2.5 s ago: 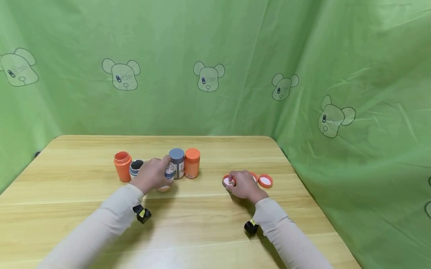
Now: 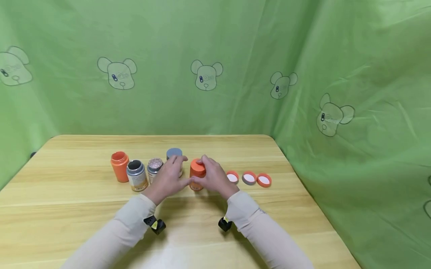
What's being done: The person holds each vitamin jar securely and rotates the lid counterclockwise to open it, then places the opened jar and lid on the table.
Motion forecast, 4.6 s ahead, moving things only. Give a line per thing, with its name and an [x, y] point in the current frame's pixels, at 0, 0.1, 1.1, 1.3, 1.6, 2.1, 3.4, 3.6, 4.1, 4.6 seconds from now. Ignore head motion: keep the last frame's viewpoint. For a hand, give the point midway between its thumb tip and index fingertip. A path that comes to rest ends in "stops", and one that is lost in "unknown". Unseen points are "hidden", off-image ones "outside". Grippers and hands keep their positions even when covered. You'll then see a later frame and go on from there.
orange jar with foil seal: [197, 177] [198, 180] [195, 185] stops
orange lid with white liner: [198, 165] [199, 168] [204, 175] [204, 179] stops
left hand: [202, 169] [203, 172] [208, 187] stops
right hand: [205, 171] [206, 173] [209, 172] [213, 173] stops

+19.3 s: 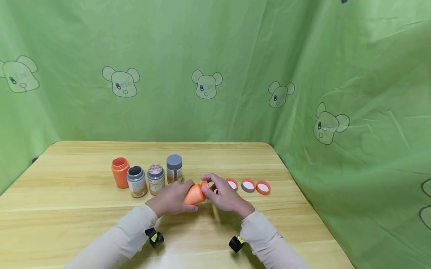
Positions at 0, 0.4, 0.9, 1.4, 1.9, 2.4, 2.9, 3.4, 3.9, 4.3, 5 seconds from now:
orange jar with foil seal: [196, 195] [196, 195] [195, 195] [195, 194] [195, 194] [195, 194] [194, 194] [192, 193] [186, 193] [183, 194] [178, 195]
orange lid with white liner: [205, 188] [206, 188] [206, 189] [206, 188] [206, 188] [206, 187] [206, 188] [207, 187] [209, 188] [208, 195] [206, 196]
right hand: [212, 183] [213, 182] [213, 181] [213, 182] [212, 182] [212, 182] [211, 184] [212, 183] [214, 187] [216, 195] [214, 197]

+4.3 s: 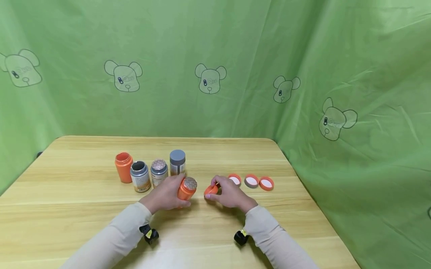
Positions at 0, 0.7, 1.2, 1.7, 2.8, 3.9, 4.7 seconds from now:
orange jar with foil seal: [187, 190] [182, 191] [179, 189] [175, 187] [164, 176] [163, 171] hidden
orange lid with white liner: [211, 191] [209, 192] [209, 192] [210, 188] [215, 182] [218, 179] [218, 179]
gray jar with foil seal: [160, 173] [160, 173] [160, 173] [160, 173] [150, 159] stops
left hand: [200, 189] [200, 182] [198, 181] [193, 177] [181, 167] [181, 162] [190, 160]
right hand: [219, 191] [217, 193] [219, 197] [220, 194] [224, 186] [227, 184] [223, 179]

